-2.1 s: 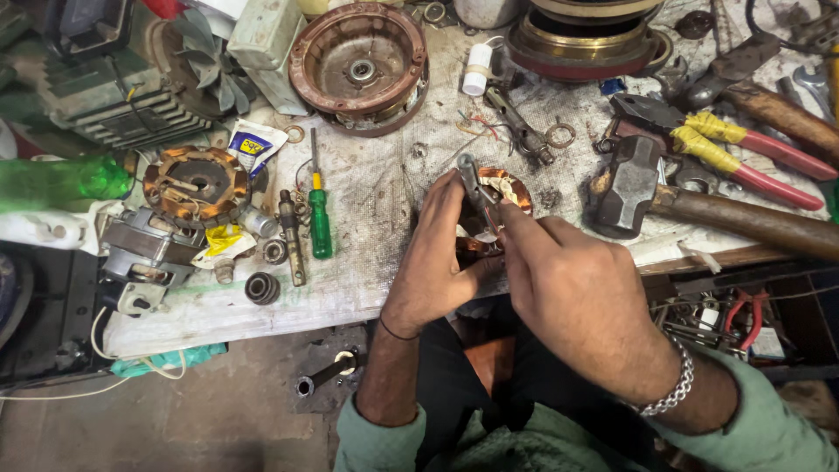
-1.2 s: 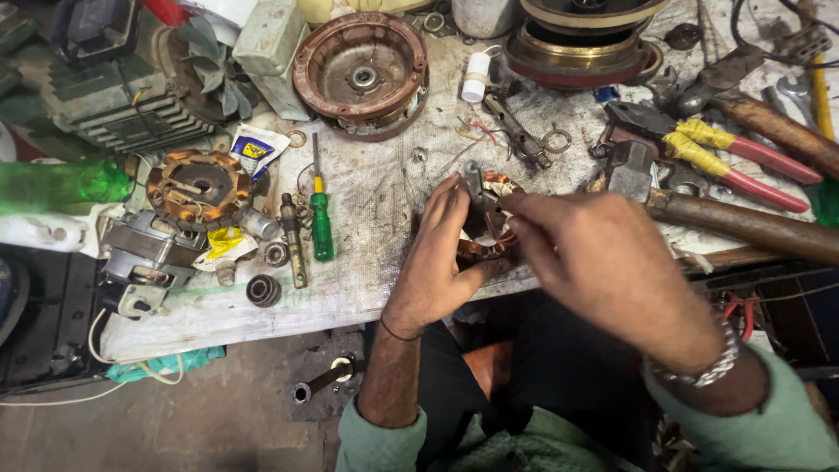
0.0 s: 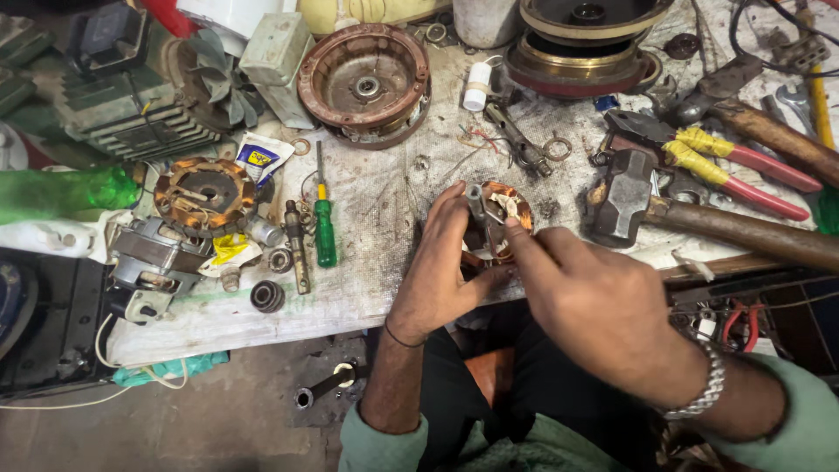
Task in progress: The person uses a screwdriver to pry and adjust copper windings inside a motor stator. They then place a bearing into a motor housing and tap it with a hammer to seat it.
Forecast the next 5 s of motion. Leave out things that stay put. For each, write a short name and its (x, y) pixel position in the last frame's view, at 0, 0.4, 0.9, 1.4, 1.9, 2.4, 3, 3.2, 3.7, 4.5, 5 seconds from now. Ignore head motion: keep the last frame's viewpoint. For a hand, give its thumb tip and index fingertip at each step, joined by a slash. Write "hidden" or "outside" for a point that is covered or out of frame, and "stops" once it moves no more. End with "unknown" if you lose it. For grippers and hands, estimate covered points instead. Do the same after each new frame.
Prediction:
amber-handled screwdriver: (501, 222) (526, 231) (561, 229) (495, 221) (524, 231) (519, 244) (512, 239) (509, 240) (520, 241) (491, 221) (498, 236)
left hand: (506, 277)/(483, 191) (505, 279)/(489, 193) (508, 270)/(488, 199) (507, 264)/(480, 196) (510, 271)/(489, 206) (505, 269)/(491, 214) (508, 272)/(486, 218) (502, 274)/(485, 216) (505, 265)/(484, 206) (512, 267)/(484, 199) (509, 264)/(482, 208)
right hand: (529, 262)/(520, 227) (546, 241)/(524, 232) (551, 251)/(548, 222) (532, 264)/(513, 219) (538, 248)/(522, 230) (521, 259)/(508, 226) (523, 245)/(501, 240) (522, 240)/(496, 240) (527, 262)/(516, 228) (523, 269)/(507, 221) (506, 251)/(499, 236)

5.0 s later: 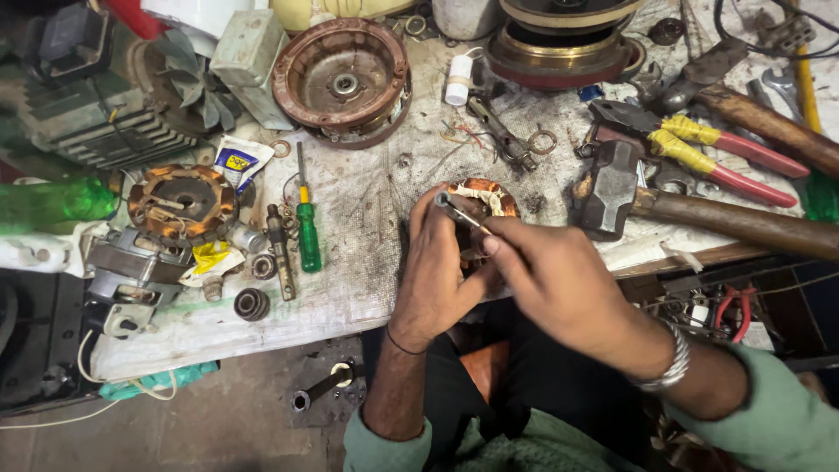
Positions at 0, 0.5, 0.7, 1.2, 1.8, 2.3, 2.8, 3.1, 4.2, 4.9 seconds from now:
amber-handled screwdriver: (486, 232) (489, 235) (488, 231) (566, 212) (553, 163) (553, 222) (566, 170) (574, 141) (556, 140) (556, 140)
left hand: (499, 260)/(470, 204) (504, 265)/(476, 212) (504, 264)/(476, 209) (510, 273)/(477, 215) (515, 271)/(476, 208) (505, 273)/(477, 199) (509, 273)/(477, 216) (516, 269)/(479, 218) (504, 269)/(485, 214) (500, 261)/(491, 213)
right hand: (495, 247)/(488, 231) (500, 253)/(497, 236) (496, 249)/(493, 237) (571, 233)/(562, 197) (552, 185)/(549, 148) (520, 233)/(529, 220) (519, 211)/(543, 179) (572, 156)/(584, 105) (501, 264)/(508, 253) (509, 248)/(517, 238)

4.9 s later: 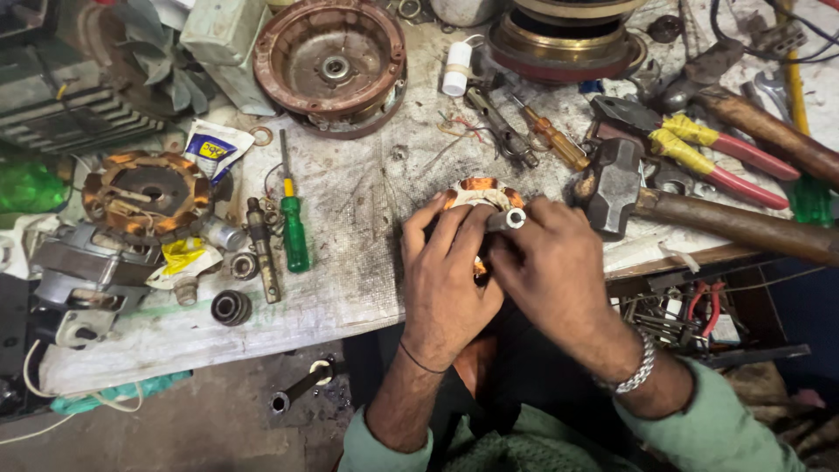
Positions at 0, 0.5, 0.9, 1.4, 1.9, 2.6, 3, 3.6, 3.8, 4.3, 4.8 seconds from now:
left hand: (493, 259)/(485, 209) (509, 263)/(489, 212) (496, 265)/(491, 211) (502, 262)/(489, 212) (489, 261)/(484, 210) (498, 264)/(484, 213) (495, 264)/(484, 213) (492, 262)/(485, 212) (497, 260)/(485, 212) (490, 263)/(479, 213) (488, 257)/(461, 205)
right hand: (501, 245)/(509, 235) (503, 257)/(506, 239) (503, 244)/(517, 242) (509, 260)/(509, 234) (492, 257)/(521, 251) (491, 243)/(517, 242) (492, 243)/(509, 238) (495, 250)/(513, 246) (497, 239)/(517, 242) (492, 254)/(502, 244) (479, 249)/(485, 236)

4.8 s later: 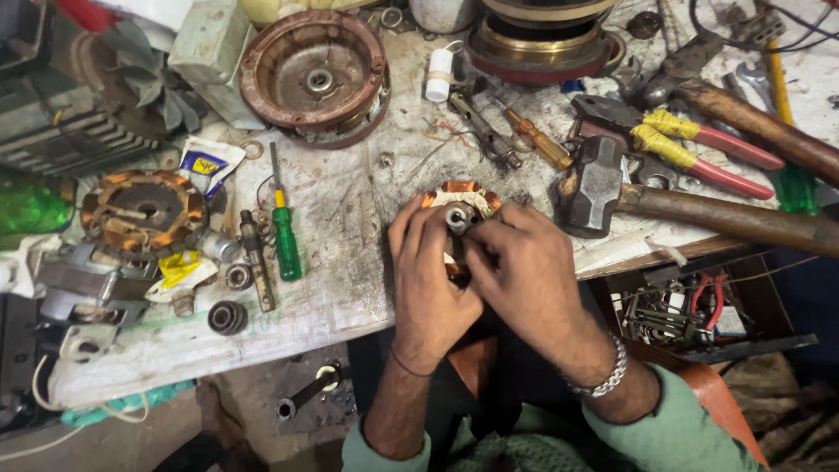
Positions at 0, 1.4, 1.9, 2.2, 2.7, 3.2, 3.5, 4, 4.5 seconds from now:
amber-handled screwdriver: (539, 136) (531, 160) (534, 229) (517, 256) (494, 244) (500, 239) (495, 238) (496, 238) (479, 232)
left hand: (481, 259)/(451, 209) (471, 257)/(450, 214) (484, 252)/(462, 206) (482, 251)/(465, 204) (482, 250)/(461, 195) (486, 246)/(461, 198) (486, 245)/(465, 203) (487, 247)/(463, 207) (478, 248)/(461, 212)
right hand: (472, 250)/(477, 238) (520, 166)/(552, 125) (525, 233)/(570, 220) (494, 264)/(520, 251) (498, 262)/(503, 229) (507, 262)/(505, 236) (505, 261)/(503, 236) (504, 262)/(501, 238) (488, 247)/(489, 224)

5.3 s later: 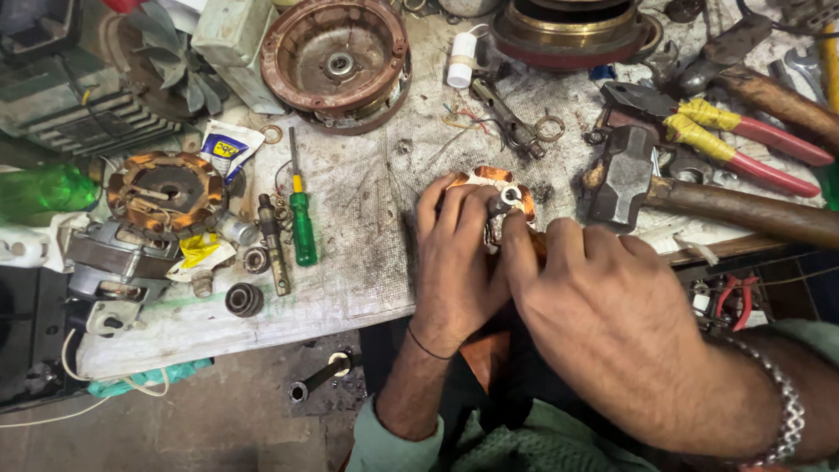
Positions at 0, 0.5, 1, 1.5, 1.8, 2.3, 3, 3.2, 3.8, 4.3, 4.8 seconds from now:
amber-handled screwdriver: (537, 243) hidden hidden hidden hidden hidden (528, 242) (529, 241) (532, 239) (576, 196) (536, 186)
left hand: (510, 242)/(491, 190) (520, 249)/(493, 196) (513, 241)/(497, 201) (516, 243)/(491, 194) (508, 249)/(497, 208) (523, 255)/(511, 215) (523, 251)/(512, 215) (521, 249)/(511, 209) (523, 249)/(511, 209) (529, 231)/(501, 192) (522, 237)/(478, 170)
right hand: (549, 276)/(533, 215) (544, 252)/(550, 230) (498, 233)/(523, 247) (535, 254)/(554, 235) (514, 249)/(517, 238) (557, 261)/(541, 227) (535, 256)/(529, 257) (552, 255)/(537, 221) (537, 249)/(538, 254) (593, 214)/(564, 182) (562, 198)/(542, 173)

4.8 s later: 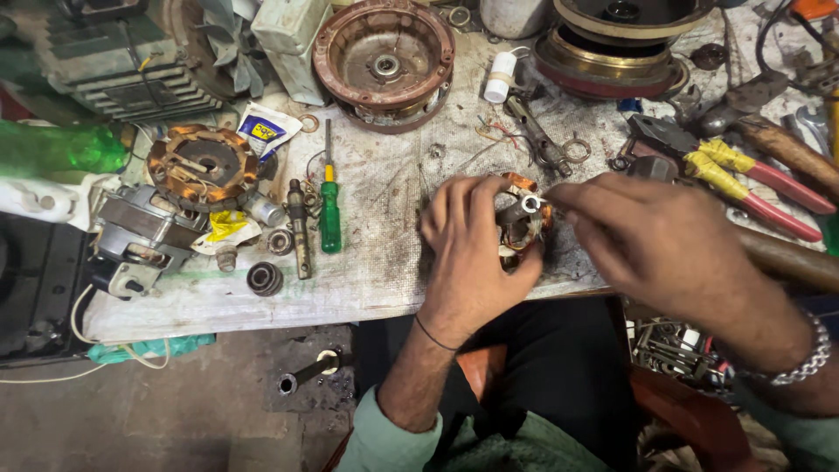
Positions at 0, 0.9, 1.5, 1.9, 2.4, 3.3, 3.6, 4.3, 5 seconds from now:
copper-wound stator with steel shaft: (510, 218) (487, 221) (500, 216) (508, 224) (516, 219) (516, 218) (518, 220) (518, 216) (515, 214)
amber-handled screwdriver: (553, 205) (514, 205) (537, 186) (576, 198) (587, 255) (572, 243) (561, 247) (570, 234) (564, 231)
left hand: (534, 252)/(501, 183) (495, 274)/(461, 175) (513, 270)/(501, 180) (514, 273)/(524, 201) (506, 274)/(535, 230) (528, 274)/(533, 222) (521, 272)/(532, 228) (526, 268)/(528, 215) (537, 264)/(526, 205)
right hand: (577, 219)/(561, 193) (539, 244)/(531, 212) (571, 224)/(564, 191) (598, 198)/(561, 194) (618, 255)/(581, 245) (605, 255)/(588, 231) (577, 250)/(558, 243) (584, 250)/(585, 227) (601, 271)/(582, 240)

